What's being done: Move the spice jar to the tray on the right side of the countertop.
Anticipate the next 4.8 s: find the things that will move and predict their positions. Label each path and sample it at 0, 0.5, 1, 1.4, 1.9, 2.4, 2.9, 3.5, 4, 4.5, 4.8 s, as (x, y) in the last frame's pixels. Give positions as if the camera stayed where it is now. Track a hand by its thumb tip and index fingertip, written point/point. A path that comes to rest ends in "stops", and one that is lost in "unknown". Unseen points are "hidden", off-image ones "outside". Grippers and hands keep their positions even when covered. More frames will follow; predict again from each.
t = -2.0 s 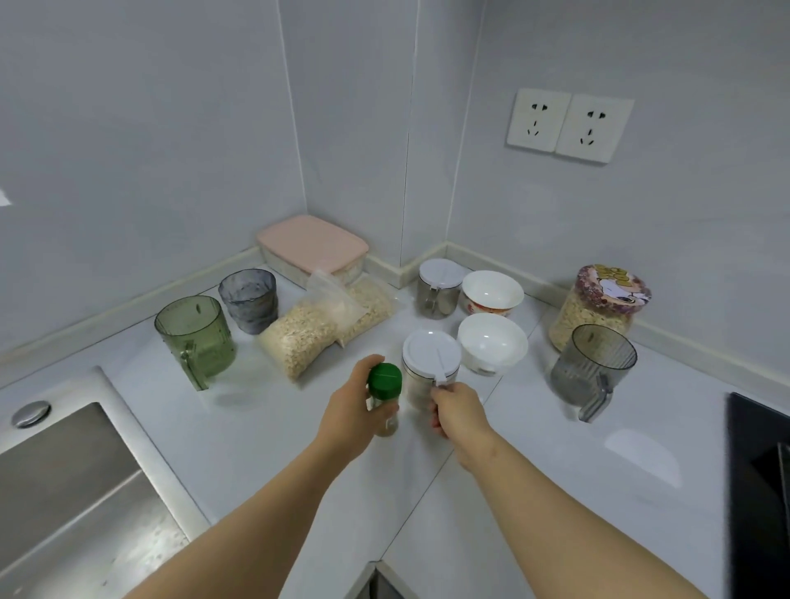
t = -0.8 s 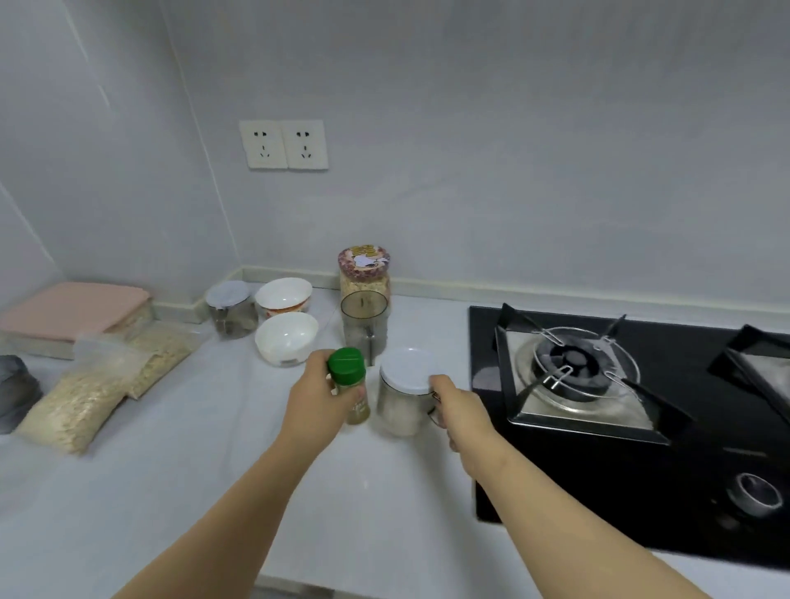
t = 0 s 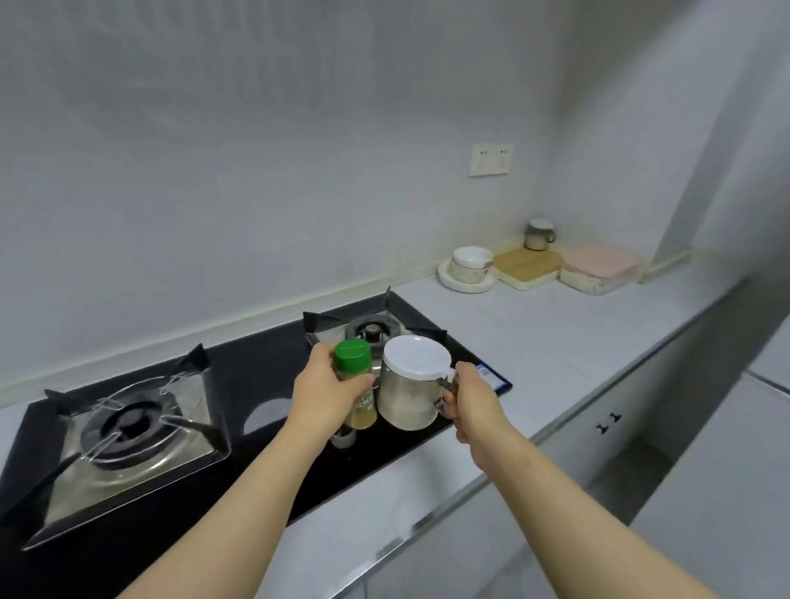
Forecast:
green-capped spice bottle: (357, 383) (509, 282) (542, 247) (535, 233) (525, 235) (523, 238) (516, 237) (489, 243) (486, 242) (497, 233) (497, 233)
white-lidded seasoning jar with handle: (412, 382) (556, 294) (570, 248) (550, 232) (537, 235) stops
left hand: (373, 374)/(351, 345) (521, 274)/(503, 258) (548, 245)/(537, 234) (540, 229)/(527, 223) (530, 233)/(518, 227) (529, 238)/(516, 231) (520, 236)/(507, 227) (492, 244)/(480, 235) (485, 242)/(476, 232) (497, 212)/(488, 209) (465, 234)/(461, 231)
right hand: (458, 374)/(451, 393) (587, 278)/(581, 293) (593, 236)/(590, 244) (563, 230)/(564, 228) (545, 236)/(547, 235) (538, 247)/(540, 243) (542, 242)/(541, 239) (518, 244)/(516, 242) (519, 244)/(517, 243) (511, 220)/(509, 220) (477, 234)/(479, 231)

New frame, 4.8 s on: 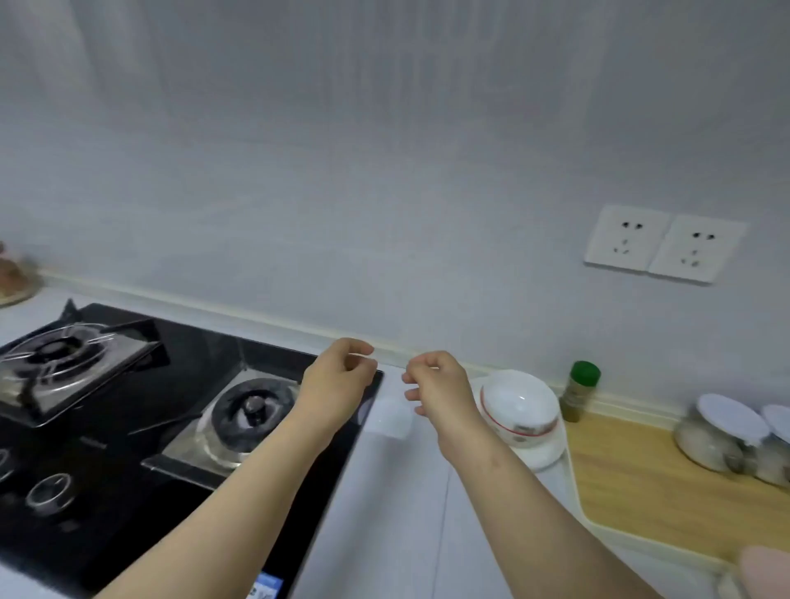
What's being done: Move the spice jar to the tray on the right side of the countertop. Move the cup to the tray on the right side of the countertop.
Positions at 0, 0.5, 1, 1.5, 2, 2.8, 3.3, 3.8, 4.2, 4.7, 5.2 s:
left hand: (370, 356)/(374, 347) outside outside outside outside outside outside outside outside outside outside
right hand: (413, 368)/(408, 364) outside outside outside outside outside outside outside outside outside outside

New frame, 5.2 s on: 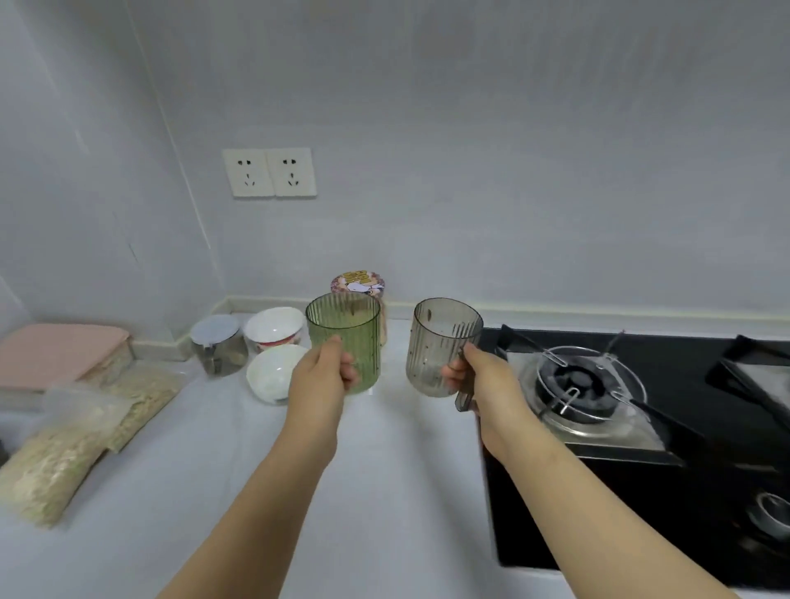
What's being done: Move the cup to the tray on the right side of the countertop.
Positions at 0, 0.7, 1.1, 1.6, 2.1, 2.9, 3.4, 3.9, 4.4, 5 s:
green ribbed cup: (344, 341) outside outside outside outside outside outside outside outside outside
smoky gray ribbed cup: (442, 347) outside outside outside outside outside outside outside outside outside
left hand: (333, 337)/(348, 359) outside outside outside outside outside outside outside outside outside
right hand: (466, 348)/(455, 364) outside outside outside outside outside outside outside outside outside

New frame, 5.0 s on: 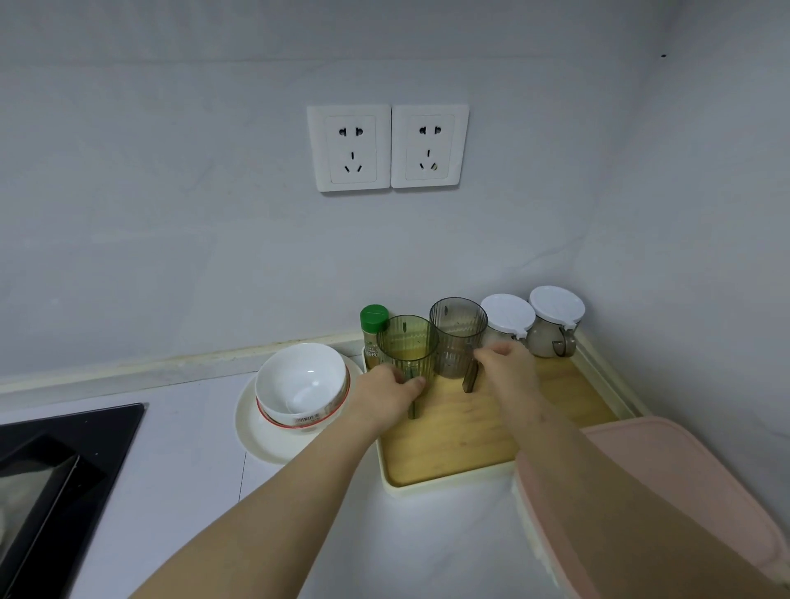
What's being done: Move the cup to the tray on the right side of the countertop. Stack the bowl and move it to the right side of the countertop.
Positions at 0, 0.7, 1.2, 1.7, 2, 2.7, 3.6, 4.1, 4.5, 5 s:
green-capped spice bottle: (373, 336) (377, 334) (358, 300) (353, 319) (387, 381) (385, 375) outside hidden hidden hidden
left hand: (422, 373)/(409, 388) (365, 330)/(389, 311) (354, 293)/(356, 266) (359, 302)/(360, 268) (388, 375)/(377, 344) (373, 370)/(380, 331) unknown
right hand: (478, 350)/(482, 344) (403, 380)/(418, 369) (400, 370)/(415, 365) (418, 374)/(431, 367) (429, 380)/(422, 378) (430, 376)/(423, 373) unknown

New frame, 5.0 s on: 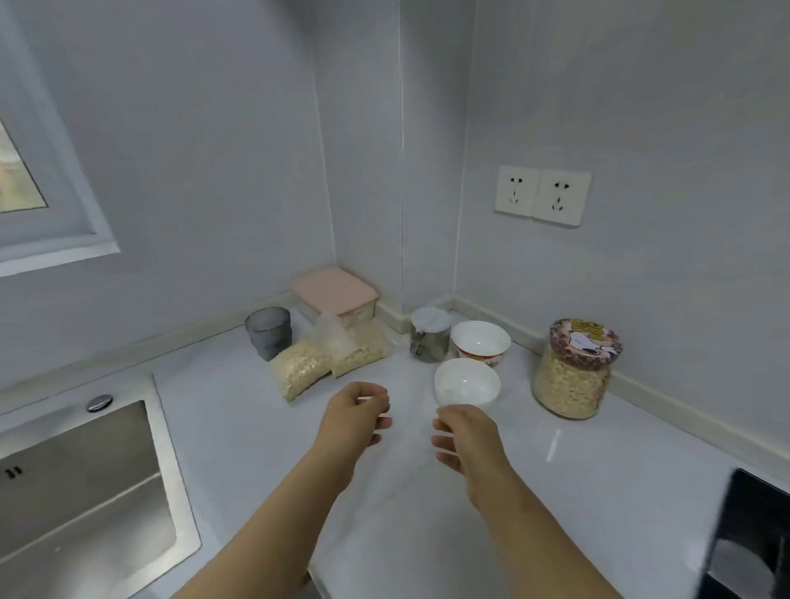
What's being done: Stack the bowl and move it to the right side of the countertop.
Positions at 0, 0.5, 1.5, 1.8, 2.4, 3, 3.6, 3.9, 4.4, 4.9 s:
plain white bowl: (467, 384) (467, 384) (521, 423) (529, 435) (457, 374) (454, 381) (523, 373) (786, 544) hidden hidden
white bowl with orange-red pattern: (480, 342) (480, 342) (476, 353) (455, 377) (446, 406) (445, 410) (504, 411) (728, 598) hidden hidden
left hand: (380, 393)/(389, 392) (414, 359)/(418, 358) (468, 361)/(473, 361) (442, 406)/(440, 416) (432, 350)/(434, 356) (427, 363)/(430, 370) (493, 343)/(490, 352) (724, 468)/(707, 482) unknown
right hand: (442, 415)/(441, 414) (486, 390)/(495, 378) (549, 437)/(549, 426) (557, 450)/(559, 440) (486, 379)/(481, 373) (480, 380)/(470, 375) (554, 379)/(543, 378) outside unknown

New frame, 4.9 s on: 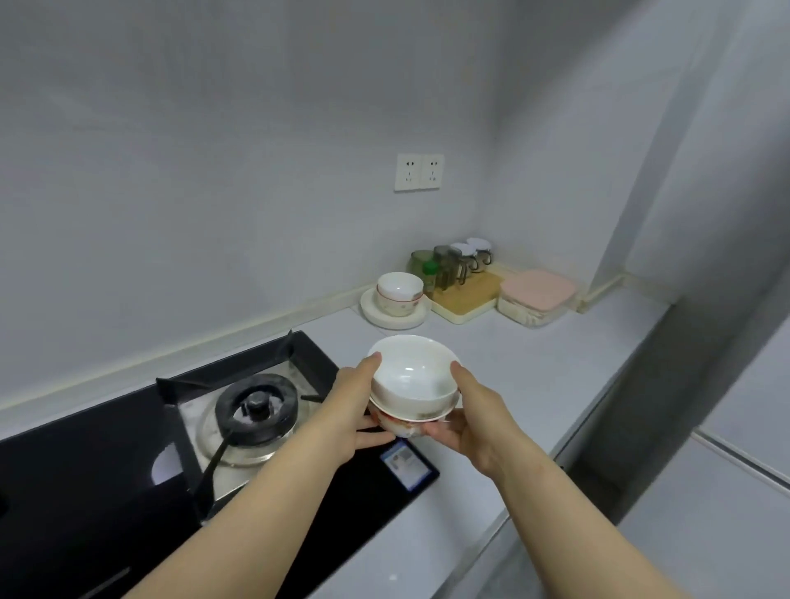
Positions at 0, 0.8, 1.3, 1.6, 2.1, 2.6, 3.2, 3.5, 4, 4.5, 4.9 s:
plain white bowl: (413, 374) (438, 248) (418, 239) (410, 255) (407, 264) (405, 268) (407, 266) (410, 264) (416, 265) (416, 265) hidden
white bowl with orange-red pattern: (411, 422) (442, 276) (421, 263) (413, 280) (411, 287) (410, 292) (411, 290) (413, 288) (418, 283) (418, 283) hidden
left hand: (377, 357)/(371, 368) (420, 251)/(413, 254) (400, 238)/(394, 245) (391, 256)/(385, 263) (389, 269)/(388, 273) (389, 268)/(383, 274) (395, 267)/(401, 280) (402, 276)/(402, 283) (412, 280)/(403, 287) (297, 398)/(290, 395) unknown
right hand: (445, 365)/(439, 378) (451, 242)/(452, 250) (429, 233)/(425, 241) (420, 251)/(418, 259) (418, 261)/(419, 267) (421, 263)/(416, 276) (424, 266)/(417, 274) (427, 267)/(420, 277) (433, 279)/(424, 289) (335, 380)/(320, 392) outside

